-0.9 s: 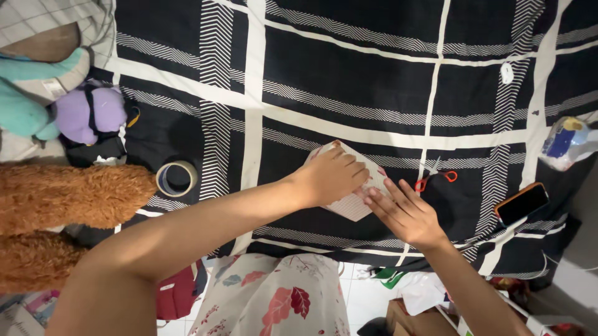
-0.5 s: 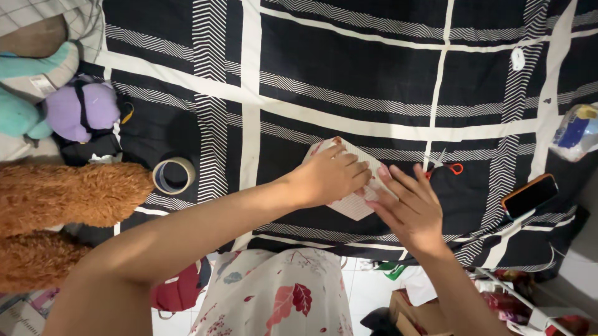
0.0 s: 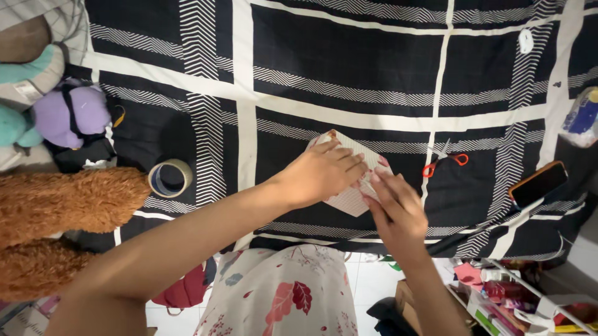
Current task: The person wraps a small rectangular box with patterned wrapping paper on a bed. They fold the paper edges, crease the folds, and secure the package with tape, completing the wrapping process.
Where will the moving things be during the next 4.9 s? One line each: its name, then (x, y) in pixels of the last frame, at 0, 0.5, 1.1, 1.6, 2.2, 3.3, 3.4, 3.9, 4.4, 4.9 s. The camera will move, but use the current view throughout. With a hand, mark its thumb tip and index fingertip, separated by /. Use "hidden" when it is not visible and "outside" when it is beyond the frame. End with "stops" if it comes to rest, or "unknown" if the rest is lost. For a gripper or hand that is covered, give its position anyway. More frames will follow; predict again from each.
box in teddy-bear wrapping paper: (348, 174) (348, 172) (337, 170) (336, 175) stops
left hand: (337, 188)/(362, 165) (348, 180)/(362, 161) (352, 174)/(364, 163) (334, 181)/(345, 171) (342, 175)/(338, 170) (346, 170)/(334, 162) (344, 172)/(331, 162) (329, 180)/(319, 141) (321, 196)/(322, 175) (333, 153)/(346, 139)
right hand: (369, 197)/(374, 181) (374, 190)/(373, 172) (378, 183)/(374, 169) (373, 184)/(368, 172) (369, 186)/(370, 183) (376, 181)/(372, 181) (379, 182)/(375, 182) (375, 177)/(371, 178) (377, 183)/(373, 182) (381, 203)/(380, 200)

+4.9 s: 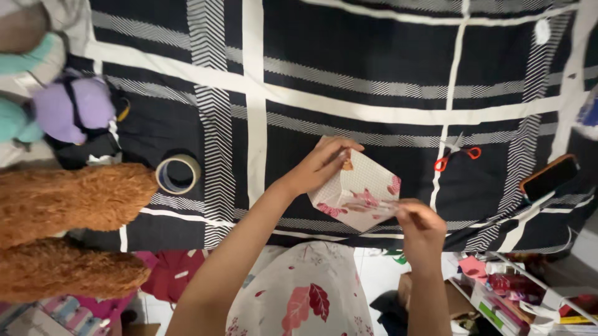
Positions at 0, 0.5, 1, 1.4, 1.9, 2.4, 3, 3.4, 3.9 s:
box in teddy-bear wrapping paper: (353, 187) (352, 186) (365, 174) (373, 171) (381, 173) (395, 174) (396, 173) (397, 175) (399, 177)
left hand: (347, 161)/(362, 147) (343, 155)/(357, 155) (344, 156)/(342, 148) (351, 165)/(372, 158) (325, 178)/(356, 157) (375, 198)/(393, 182) (383, 196)/(398, 189) (384, 198)/(400, 191) (388, 207)/(402, 197)
right hand: (399, 212)/(398, 209) (397, 229)/(396, 221) (397, 225)/(397, 218) (387, 225)/(385, 216) (389, 212)/(389, 200) (388, 205)/(399, 191) (397, 177)/(396, 166) (398, 172)/(403, 163) (401, 183)/(407, 177)

